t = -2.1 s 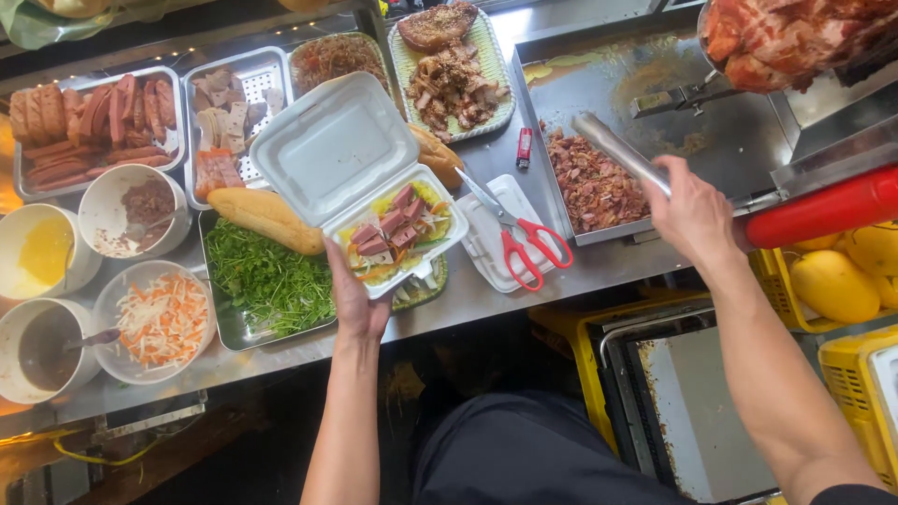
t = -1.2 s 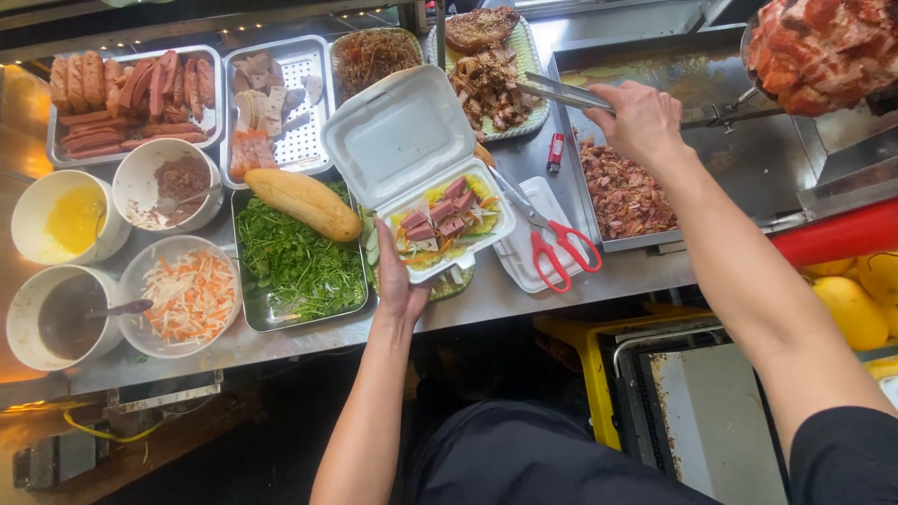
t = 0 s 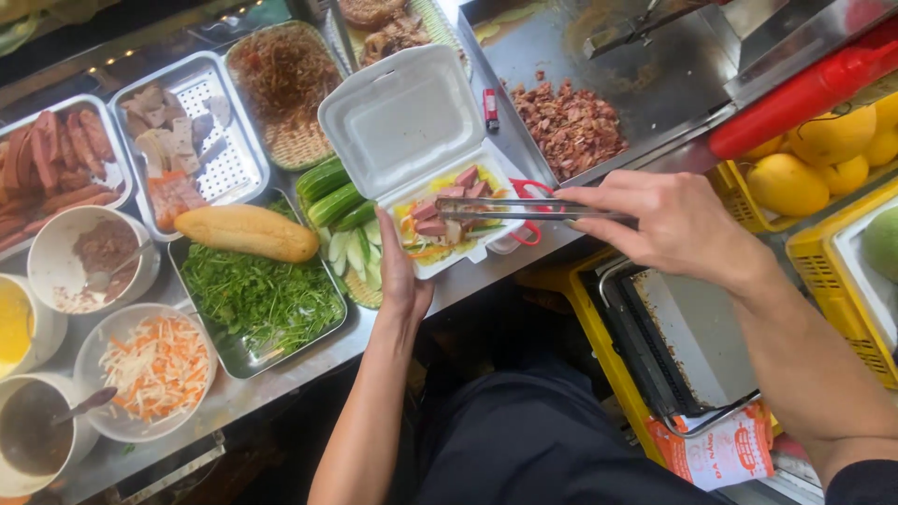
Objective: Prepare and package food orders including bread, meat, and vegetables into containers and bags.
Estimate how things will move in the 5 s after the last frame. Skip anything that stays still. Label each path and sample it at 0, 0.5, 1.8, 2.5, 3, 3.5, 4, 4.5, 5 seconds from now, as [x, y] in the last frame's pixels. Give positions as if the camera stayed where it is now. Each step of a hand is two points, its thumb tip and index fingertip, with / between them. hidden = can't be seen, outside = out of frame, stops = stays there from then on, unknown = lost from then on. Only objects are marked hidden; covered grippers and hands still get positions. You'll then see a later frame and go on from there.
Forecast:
white foam takeaway box: [422, 164] [489, 114] [494, 80] [487, 81] [505, 83] [462, 119] [146, 295] outside outside
metal tongs: [533, 209] [645, 100] [726, 77] [676, 93] [690, 63] [613, 115] [111, 108] outside outside
left hand: [378, 214]/[415, 190] [449, 164]/[479, 144] [460, 134]/[491, 112] [459, 142]/[491, 112] [472, 146]/[498, 116] [421, 191]/[453, 153] [116, 377]/[160, 310] outside/[19, 382] outside
right hand: [587, 226]/[570, 190] [664, 116]/[662, 93] [759, 107]/[752, 79] [722, 116]/[711, 71] [730, 87]/[717, 45] [669, 129]/[650, 85] [196, 141]/[163, 89] outside outside

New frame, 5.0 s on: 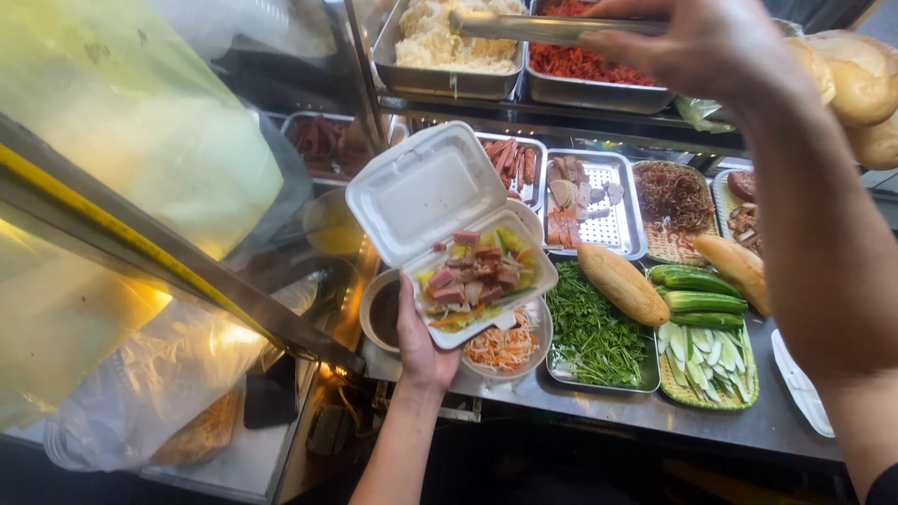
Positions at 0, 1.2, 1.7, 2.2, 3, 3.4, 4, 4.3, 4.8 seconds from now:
white foam takeaway box: [450, 237] [481, 203] [484, 207] [486, 208] [437, 229] [321, 336] [311, 374] [308, 378] [288, 372]
metal tongs: [561, 28] [668, 259] [668, 289] [665, 288] [634, 281] [531, 295] [525, 326] [520, 348] [508, 403]
sauce ladle with brown handle: [421, 272] [421, 272] [421, 272] [421, 272] [421, 272] [421, 272] [390, 254] [408, 229] [416, 225]
portion of shredded chicken: [460, 22] [533, 225] [530, 250] [528, 250] [478, 280] [378, 377] [375, 393] [373, 395] [363, 372]
left hand: [403, 271]/[443, 240] [436, 253]/[473, 226] [440, 252]/[475, 222] [441, 257]/[479, 231] [397, 293]/[429, 257] [297, 418]/[329, 364] [293, 455]/[319, 392] [290, 459]/[314, 396] [290, 454]/[303, 389]
right hand: [595, 47]/[599, 21] [708, 299]/[706, 256] [709, 323]/[700, 275] [702, 324]/[697, 280] [652, 306]/[654, 280] [543, 318]/[544, 286] [411, 258]/[407, 245] [427, 222]/[424, 212] [481, 196]/[473, 194]

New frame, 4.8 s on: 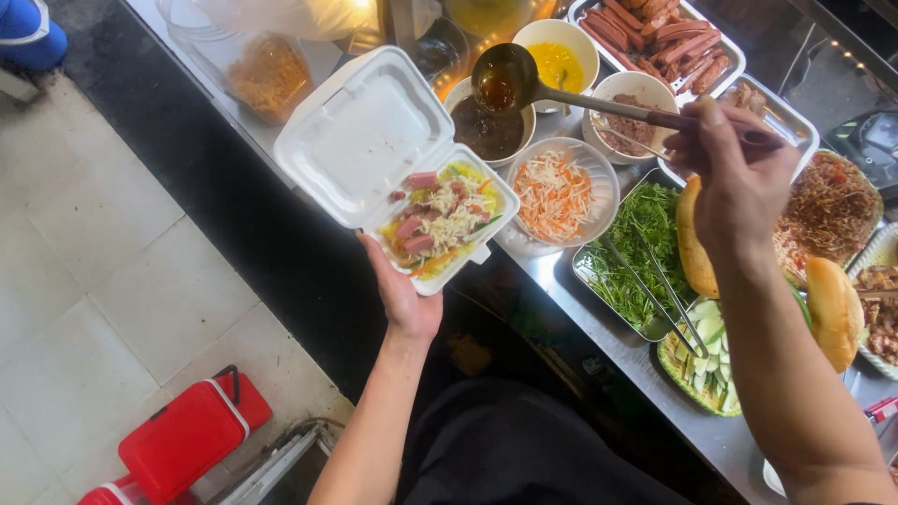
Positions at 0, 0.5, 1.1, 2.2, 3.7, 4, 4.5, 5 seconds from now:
white foam takeaway box: [397, 171] [417, 151] [356, 158] [275, 227] [128, 66] [135, 44] [135, 68] [311, 243]
sauce ladle with brown handle: [617, 108] [593, 203] [591, 225] [398, 138] stops
portion of shredded chicken: [455, 217] [492, 205] [425, 198] [338, 249] [186, 110] hidden hidden hidden
pinch of fried shallots: hidden hidden hidden hidden [232, 16] [112, 71] [195, 131] [292, 314]
left hand: [361, 237]/[394, 198] [380, 225]/[415, 179] [327, 234]/[368, 178] [241, 301]/[275, 239] [70, 118]/[136, 92] [79, 101]/[153, 76] [48, 124]/[135, 100] [177, 233]/[267, 240]
right hand: [709, 115]/[692, 113] [730, 201]/[706, 202] [780, 241]/[757, 229] [581, 145]/[585, 123] [234, 21]/[231, 10] [131, 61]/[105, 51] [118, 44]/[100, 23] [371, 157]/[356, 166]

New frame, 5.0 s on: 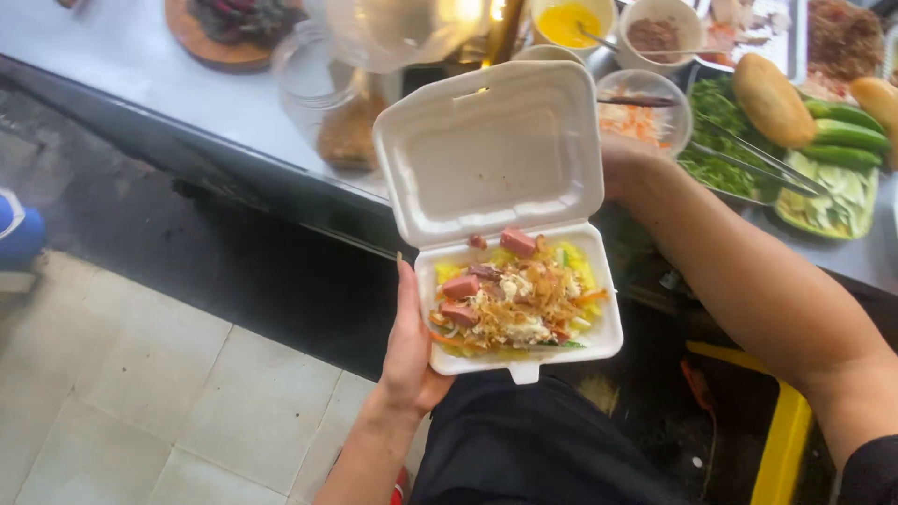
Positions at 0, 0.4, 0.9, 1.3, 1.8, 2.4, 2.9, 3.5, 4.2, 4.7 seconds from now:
white foam takeaway box: [501, 231] [605, 284] [646, 254] [657, 261] [463, 275] hidden hidden hidden hidden hidden
left hand: [397, 266]/[463, 244] [512, 210]/[579, 224] [591, 240]/[635, 227] [627, 254]/[641, 246] [452, 287]/[451, 273] [297, 130]/[313, 121] unknown
right hand: [524, 131]/[498, 149] [605, 258]/[574, 224] [682, 239]/[667, 219] [674, 260]/[674, 217] [508, 272]/[518, 224] [566, 260]/[566, 237] [836, 301]/[824, 289] outside outside outside

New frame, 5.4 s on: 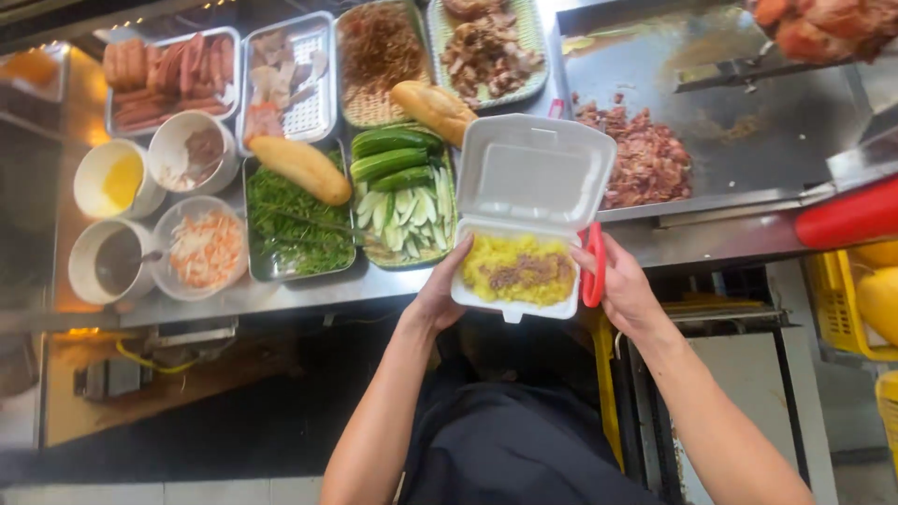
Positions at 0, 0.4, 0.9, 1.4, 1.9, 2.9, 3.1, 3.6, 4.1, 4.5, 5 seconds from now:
white foam takeaway box: [529, 220] [534, 182] [515, 199] [522, 196] [550, 210] [527, 218] [527, 213] [542, 208] [504, 194] [538, 189] [538, 189]
red-handled scissors: [592, 262] [623, 218] [638, 205] [638, 205] [638, 205] [638, 205] [638, 205] [638, 205] [638, 205] [635, 188] [651, 224]
red squeeze bottle: [849, 219] [849, 219] [849, 219] [835, 224] [606, 269] [635, 269] [659, 255] [886, 246] [851, 201] stops
left hand: [460, 233]/[497, 233] [483, 213]/[499, 212] [471, 223]/[500, 223] [473, 219]/[510, 215] [500, 231]/[533, 229] [482, 236]/[522, 233] [480, 233]/[520, 232] [479, 221]/[519, 221] [461, 213]/[469, 235] [427, 222]/[412, 223] [455, 213]/[437, 207]
right hand: [580, 248]/[576, 227] [603, 236]/[616, 217] [715, 210]/[735, 204] [893, 235]/[846, 214] [598, 295]/[631, 250] [674, 297]/[725, 270] [699, 281]/[752, 258] [883, 254]/[806, 234] [771, 216]/[735, 203] [641, 218]/[659, 196] [650, 224]/[660, 202]

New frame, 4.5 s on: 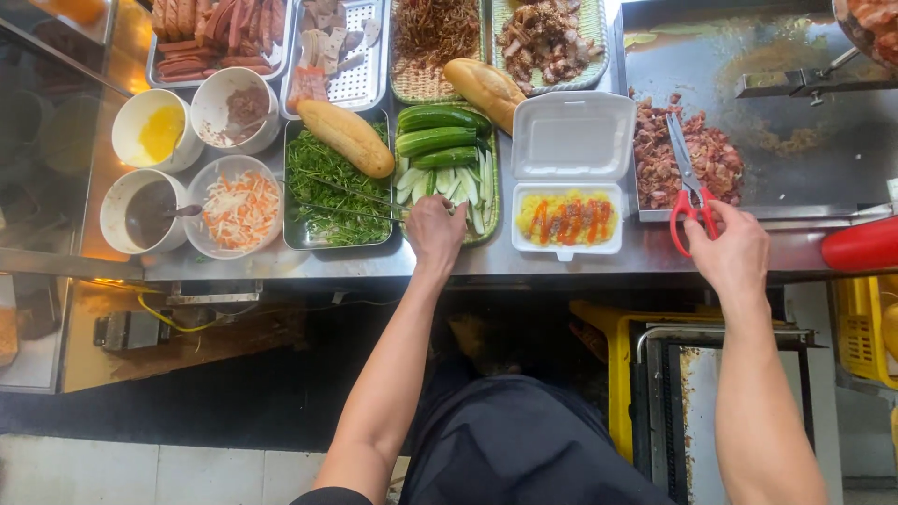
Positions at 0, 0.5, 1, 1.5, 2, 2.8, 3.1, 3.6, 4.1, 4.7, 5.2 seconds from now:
metal tongs: [358, 205] [358, 205] [358, 205] [358, 205] [358, 205] [358, 205] [358, 205] [338, 196] [213, 198] [206, 185] [154, 249]
white foam takeaway box: [570, 177] [570, 177] [570, 177] [570, 177] [570, 177] [568, 186] [494, 201] [77, 292] [13, 290] [32, 268] [22, 251]
red-handled scissors: [690, 189] [700, 229] [662, 268] [617, 313] [606, 301] [690, 220] [710, 224] stops
cucumber slices: hidden hidden [475, 222] [583, 234] [587, 230] [562, 231] [514, 256] [196, 317] [149, 301] [163, 271] [163, 266]
left hand: [466, 203]/[451, 203] [496, 197]/[477, 189] [474, 216]/[472, 203] [552, 229]/[555, 226] [559, 226]/[562, 225] [516, 201]/[521, 216] [445, 223]/[481, 219] [108, 337]/[162, 298] [68, 332]/[115, 290] [94, 301]/[137, 259] [96, 286]/[141, 241]

